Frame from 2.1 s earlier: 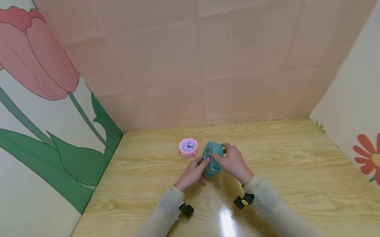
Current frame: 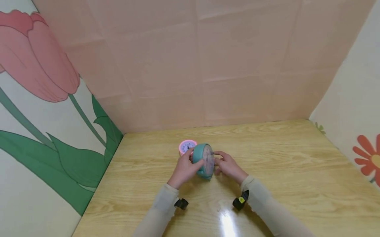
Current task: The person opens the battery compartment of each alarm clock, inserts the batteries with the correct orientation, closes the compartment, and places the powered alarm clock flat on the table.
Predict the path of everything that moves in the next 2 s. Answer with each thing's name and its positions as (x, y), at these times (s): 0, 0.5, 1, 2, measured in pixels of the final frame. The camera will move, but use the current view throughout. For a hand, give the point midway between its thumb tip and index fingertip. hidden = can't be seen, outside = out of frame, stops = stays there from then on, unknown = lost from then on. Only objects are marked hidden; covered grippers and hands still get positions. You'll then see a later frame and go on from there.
teal alarm clock: (204, 161) (210, 161) (215, 162) hidden
right hand: (221, 156) (226, 156) (231, 156) unknown

